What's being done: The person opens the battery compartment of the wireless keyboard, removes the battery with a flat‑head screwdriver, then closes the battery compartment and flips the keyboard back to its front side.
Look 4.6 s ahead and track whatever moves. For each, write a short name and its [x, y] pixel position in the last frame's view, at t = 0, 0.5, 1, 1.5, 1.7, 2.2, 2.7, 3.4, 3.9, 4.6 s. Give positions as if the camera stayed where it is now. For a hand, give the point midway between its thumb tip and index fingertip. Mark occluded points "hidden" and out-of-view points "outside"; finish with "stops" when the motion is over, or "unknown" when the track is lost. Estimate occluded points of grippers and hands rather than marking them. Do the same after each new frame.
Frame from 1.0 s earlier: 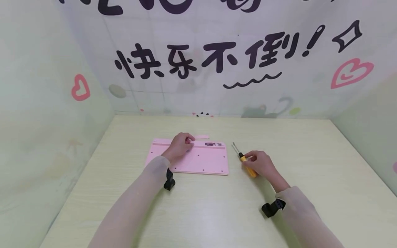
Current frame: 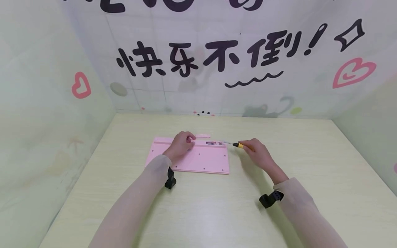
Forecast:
yellow-handled screwdriver: [239, 145] [235, 142] [232, 141] [231, 137] [229, 135] [220, 135] [230, 135] [229, 135] [230, 136] [235, 145]
right hand: [243, 145] [238, 141] [236, 140] [233, 135] [231, 133] [222, 127] [231, 133] [232, 134] [234, 135] [239, 145]

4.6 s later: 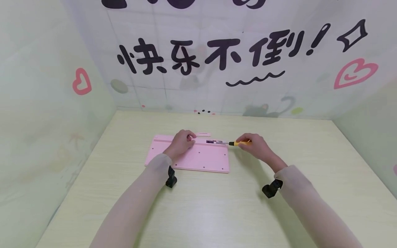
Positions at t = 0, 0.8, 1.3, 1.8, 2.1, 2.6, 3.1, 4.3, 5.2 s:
yellow-handled screwdriver: [235, 144] [235, 148] [236, 150] [240, 154] [243, 156] [247, 160] stops
left hand: [196, 141] [198, 139] [213, 142] stops
right hand: [239, 144] [239, 151] [240, 154] [242, 159] [245, 160] [248, 162] [251, 164] [250, 162] [233, 158]

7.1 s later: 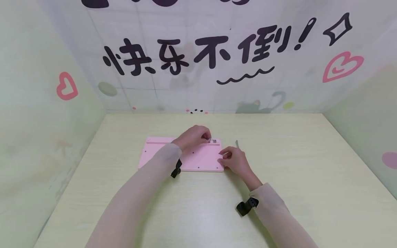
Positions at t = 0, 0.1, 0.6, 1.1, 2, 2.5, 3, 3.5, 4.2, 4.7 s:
small black battery: [208, 141] [208, 139] [202, 134] [188, 132] [175, 134] [176, 134] [176, 134] [177, 134] hidden hidden
left hand: [210, 140] [210, 139] [205, 135] [193, 133] [177, 134] [178, 134] [179, 133] [178, 131] [182, 131] [183, 135]

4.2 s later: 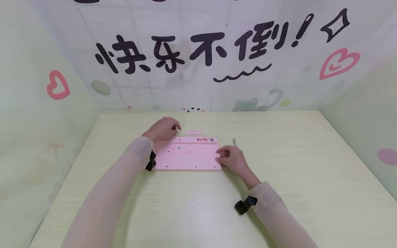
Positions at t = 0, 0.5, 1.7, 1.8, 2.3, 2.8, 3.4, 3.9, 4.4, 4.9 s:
left hand: [178, 130] [179, 134] [178, 142] stops
right hand: [218, 157] [217, 157] [217, 157] [217, 157] [214, 144] [209, 133] [201, 129] [195, 132] stops

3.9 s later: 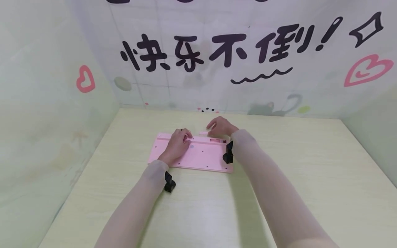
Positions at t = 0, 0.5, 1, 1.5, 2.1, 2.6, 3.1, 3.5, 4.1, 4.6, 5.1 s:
pink battery cover: [207, 134] [207, 133] [206, 133] [207, 132] [210, 130] [214, 136] [217, 140] stops
right hand: [209, 132] [208, 134] [208, 134] [210, 132] [212, 131] [218, 136] [221, 139] stops

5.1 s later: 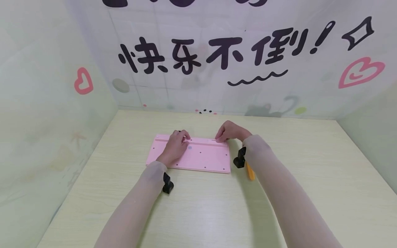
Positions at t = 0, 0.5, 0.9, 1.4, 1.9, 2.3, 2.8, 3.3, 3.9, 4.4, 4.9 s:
left hand: [190, 141] [189, 141] [189, 141] [190, 141] [190, 141] [186, 135] [171, 136] [154, 143] [155, 149] stops
right hand: [218, 140] [217, 140] [218, 140] [218, 140] [218, 141] [217, 141] [224, 148] [230, 154] [227, 156] stops

